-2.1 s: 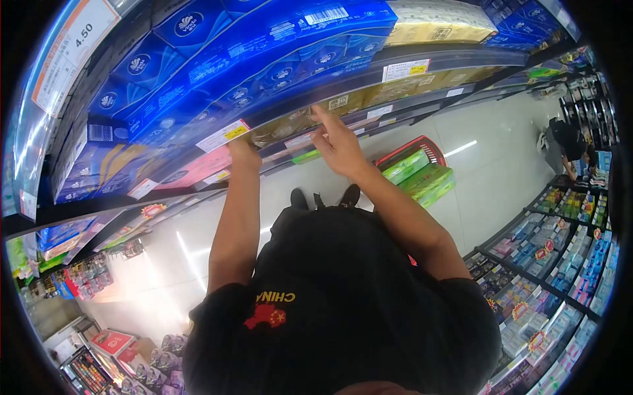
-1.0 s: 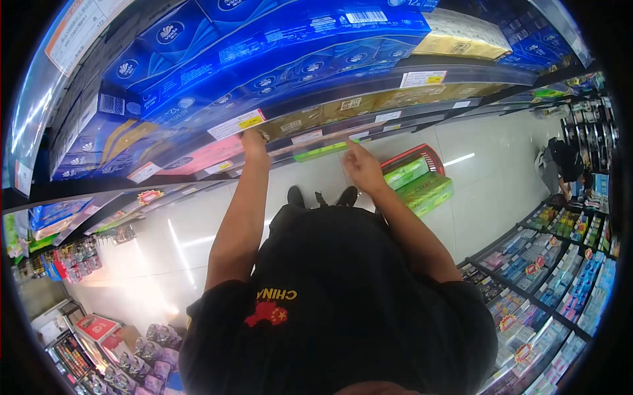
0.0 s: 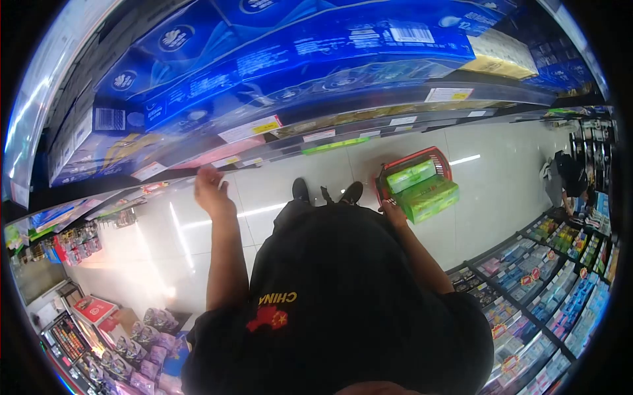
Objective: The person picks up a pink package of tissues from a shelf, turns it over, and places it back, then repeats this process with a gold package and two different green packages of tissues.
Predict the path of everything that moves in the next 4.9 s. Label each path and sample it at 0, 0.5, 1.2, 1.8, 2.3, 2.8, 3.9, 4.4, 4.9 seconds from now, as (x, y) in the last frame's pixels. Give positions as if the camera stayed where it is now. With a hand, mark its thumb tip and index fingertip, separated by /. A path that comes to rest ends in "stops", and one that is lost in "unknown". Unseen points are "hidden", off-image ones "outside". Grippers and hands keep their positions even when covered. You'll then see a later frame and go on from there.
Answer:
red shopping basket with black handle: (411, 181) (406, 183) (403, 185) (410, 193) (417, 195) (419, 197) (399, 199) (362, 206) (338, 214)
left hand: (202, 171)/(207, 167) (98, 203)/(99, 196) (57, 203)/(52, 209) (39, 186)/(28, 209) (41, 186)/(29, 208) (43, 182)/(28, 210) (47, 180)/(28, 210) (57, 188)/(26, 210) (58, 192)/(26, 217)
right hand: (383, 200)/(381, 210) (378, 202)/(376, 210) (378, 206)/(378, 210) (371, 222)/(366, 230) (369, 221)/(363, 227) (372, 222)/(366, 227) (366, 217)/(364, 220) (329, 223)/(330, 229) (301, 230)/(305, 234)

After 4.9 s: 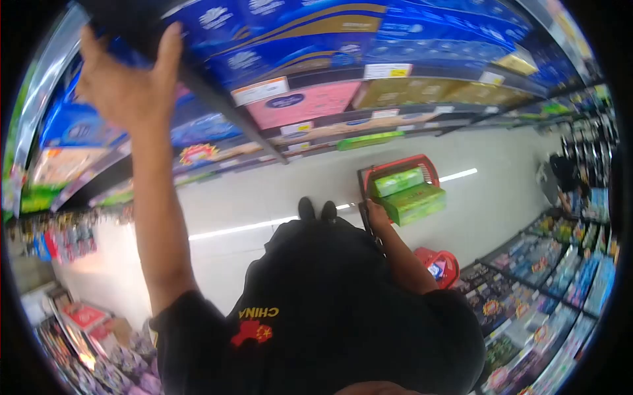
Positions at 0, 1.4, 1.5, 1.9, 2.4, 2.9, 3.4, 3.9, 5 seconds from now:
red shopping basket with black handle: (400, 184) (349, 205) (337, 207) (321, 201) (311, 203) (271, 221) (278, 222) (292, 221) (292, 221)
light green tissue six-pack: (415, 204) (415, 204) (415, 204) (415, 204) (415, 204) (415, 204) (415, 204) (415, 204) (298, 232)
left hand: (178, 27)/(92, 29) (184, 289)/(187, 292) (180, 276)/(184, 277) (177, 236)/(177, 230) (160, 237)/(162, 237) (139, 192)/(138, 182) (158, 171)/(156, 151) (160, 168)/(160, 148) (160, 171)/(160, 148)
right hand: (368, 200)/(366, 207) (303, 224)/(303, 233) (288, 219)/(285, 230) (258, 192)/(256, 203) (252, 205)/(255, 217) (210, 240)/(214, 248) (218, 243)/(220, 250) (262, 243)/(260, 247) (304, 238)/(299, 240)

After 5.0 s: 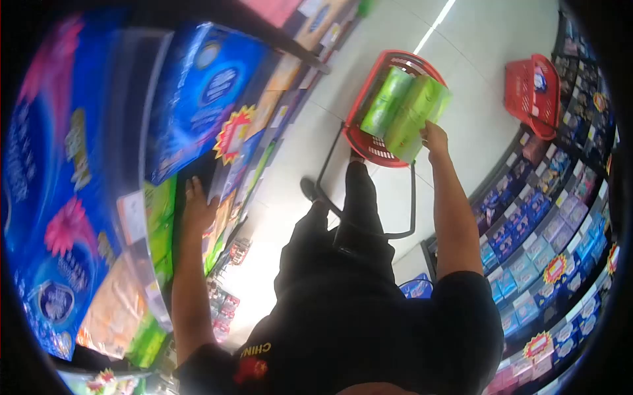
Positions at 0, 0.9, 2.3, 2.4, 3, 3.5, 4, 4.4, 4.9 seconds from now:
light green tissue six-pack: (416, 118) (142, 374) (149, 318) (151, 312) (154, 292) (161, 263) (162, 261) (165, 251) (184, 219)
left hand: (216, 198)/(193, 177) (202, 227)/(215, 212) (151, 239)/(156, 226) (150, 237)/(156, 224) (147, 233)/(153, 221) (149, 231)/(154, 219) (156, 236)/(162, 224) (157, 233)/(161, 221) (172, 228)/(176, 218)
right hand: (428, 121)/(424, 126) (213, 342)/(219, 332) (183, 292)/(189, 292) (179, 288)/(183, 288) (177, 292)/(163, 276) (175, 221)/(168, 188) (161, 223)/(164, 192) (165, 220)/(166, 189) (258, 195)/(266, 175)

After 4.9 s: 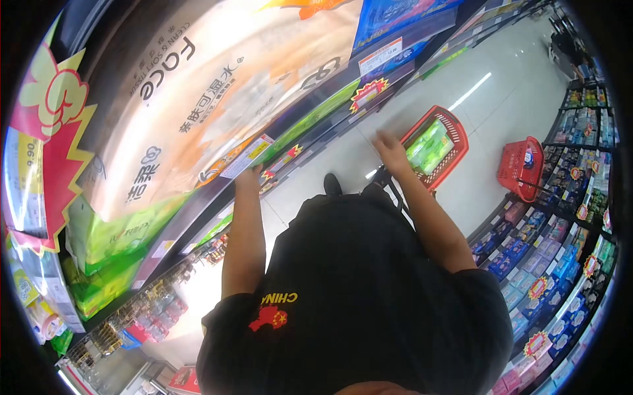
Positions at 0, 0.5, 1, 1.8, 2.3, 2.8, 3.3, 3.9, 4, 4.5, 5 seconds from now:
red shopping basket with black handle: (433, 148) (432, 149) (432, 151) (429, 156) (417, 165) (386, 189) stops
bright green tissue value pack: (425, 143) (425, 143) (425, 143) (425, 143) (425, 143) (425, 143) (425, 143) (425, 143) (425, 143) (425, 143) (388, 172)
left hand: (244, 145)/(247, 141) (266, 165)/(258, 163) (274, 179)/(261, 161) (274, 185)/(258, 158) (269, 193)/(256, 167) (265, 197)/(254, 168) (265, 200)/(257, 165) (269, 199)/(261, 164) (268, 199)/(260, 165) (263, 199)/(263, 165) (263, 202)/(258, 171)
right hand: (374, 140)/(379, 132) (395, 187)/(393, 193) (392, 194)/(395, 203) (392, 201)/(388, 211) (376, 210)/(375, 217) (337, 244)/(341, 253) (345, 231)/(344, 238) (371, 211)/(368, 218) (372, 209)/(368, 217) (384, 194)/(384, 197) (388, 181)/(390, 185)

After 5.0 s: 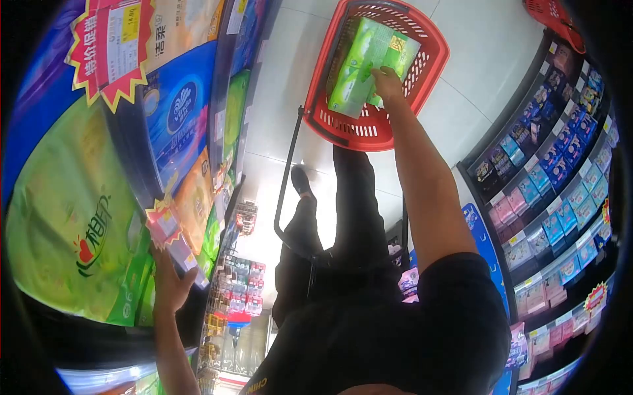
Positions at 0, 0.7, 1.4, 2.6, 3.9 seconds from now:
bright green tissue value pack: (357, 68) (359, 98) outside (199, 371) (180, 319)
left hand: (193, 272)/(162, 240) (194, 273)/(155, 241) (193, 325)/(168, 294) (196, 349)/(185, 331) (183, 330)/(179, 321)
right hand: (372, 69)/(380, 69) (363, 100)/(354, 109) outside outside (173, 333)/(166, 322)

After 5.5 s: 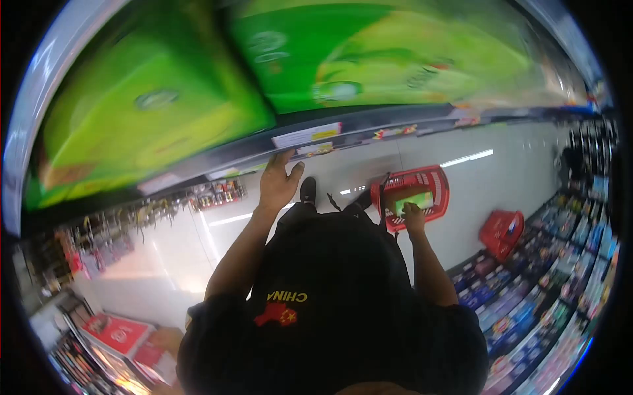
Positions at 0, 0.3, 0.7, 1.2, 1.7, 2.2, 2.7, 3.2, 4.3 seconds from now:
green tissue pack with yellow label: (412, 202) (412, 202) (412, 202) (412, 202) (412, 202) (412, 202) (414, 201) (420, 197) (481, 209)
left hand: (301, 164)/(292, 152) (347, 155)/(338, 131) (369, 148)/(364, 119) (367, 144)/(367, 112) (358, 142)/(363, 113) (355, 142)/(359, 116) (353, 144)/(345, 124) (358, 146)/(351, 127) (393, 156)/(382, 130)
right hand: (403, 205)/(402, 205) (385, 244)/(386, 243) (407, 224)/(401, 227) (407, 223)/(401, 225) (412, 214)/(407, 217) (415, 213)/(412, 214) (417, 206)/(418, 210) (424, 199)/(421, 199) (492, 222)/(482, 220)

